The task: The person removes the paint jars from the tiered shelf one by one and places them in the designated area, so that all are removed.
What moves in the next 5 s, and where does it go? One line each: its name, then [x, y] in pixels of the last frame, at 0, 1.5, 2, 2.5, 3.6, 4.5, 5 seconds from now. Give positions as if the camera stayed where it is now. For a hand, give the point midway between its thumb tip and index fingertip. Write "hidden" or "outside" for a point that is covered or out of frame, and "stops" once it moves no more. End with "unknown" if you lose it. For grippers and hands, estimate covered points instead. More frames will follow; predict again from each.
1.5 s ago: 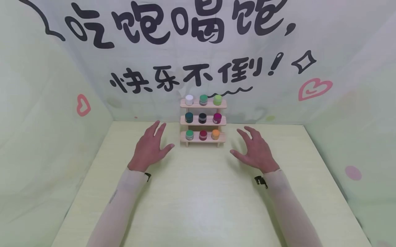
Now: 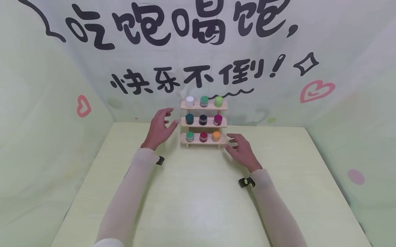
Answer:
white paint jar: [190, 101] [190, 101] [190, 101] [186, 102] [173, 116] [169, 132] [170, 139]
left hand: [175, 114] [190, 100] [190, 100] [187, 102] [173, 115] [170, 131] [170, 139]

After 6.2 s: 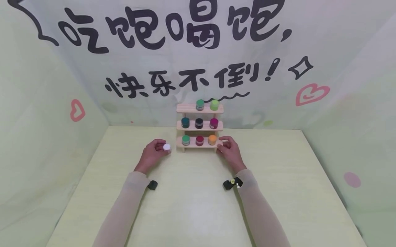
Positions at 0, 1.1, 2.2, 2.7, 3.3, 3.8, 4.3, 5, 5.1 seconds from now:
green paint jar: [200, 105] [200, 105] [200, 105] [200, 105] [200, 105] [199, 105] [194, 107] [182, 115] [179, 117]
left hand: [167, 147] [170, 125] [188, 105] [197, 103] [202, 102] [201, 103] [197, 105] [184, 113] [182, 115]

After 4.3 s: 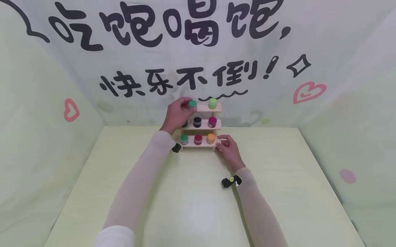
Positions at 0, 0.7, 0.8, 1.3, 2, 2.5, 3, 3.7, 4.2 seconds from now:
green paint jar: [192, 106] [180, 114] [177, 117] [166, 129] [159, 138] [153, 145] [153, 148] stops
left hand: [195, 103] [182, 113] [180, 115] [168, 126] [160, 136] [155, 142] [153, 146] [153, 147] [155, 137]

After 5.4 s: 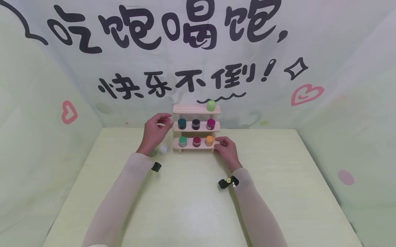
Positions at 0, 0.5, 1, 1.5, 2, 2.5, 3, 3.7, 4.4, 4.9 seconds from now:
lime green paint jar: [211, 106] [211, 106] [211, 106] [211, 106] [212, 105] [210, 106] [207, 109] [197, 120] [176, 134] [162, 141]
left hand: [171, 118] [182, 112] [195, 107] [207, 103] [213, 103] [212, 104] [209, 107] [199, 118] [177, 133] [163, 138]

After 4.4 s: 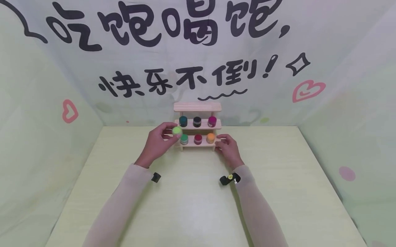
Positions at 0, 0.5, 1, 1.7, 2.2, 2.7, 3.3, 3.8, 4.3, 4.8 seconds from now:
lime green paint jar: [177, 132] [163, 139] [152, 143] [137, 147] [138, 149] stops
left hand: [179, 131] [164, 136] [152, 141] [138, 145] [138, 147] [138, 149] [137, 145] [141, 136] [151, 129] [165, 124]

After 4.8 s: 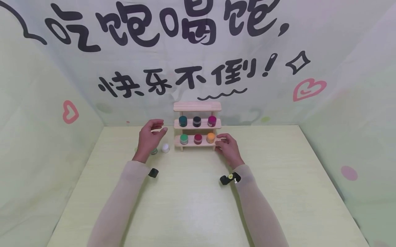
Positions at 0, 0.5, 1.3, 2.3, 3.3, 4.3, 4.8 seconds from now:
dark teal paint jar: [183, 121] [183, 121] [183, 121] [177, 124] [166, 140] [163, 159] [164, 162]
left hand: [164, 124] [175, 119] [184, 120] [179, 122] [167, 139] [164, 160] [164, 162]

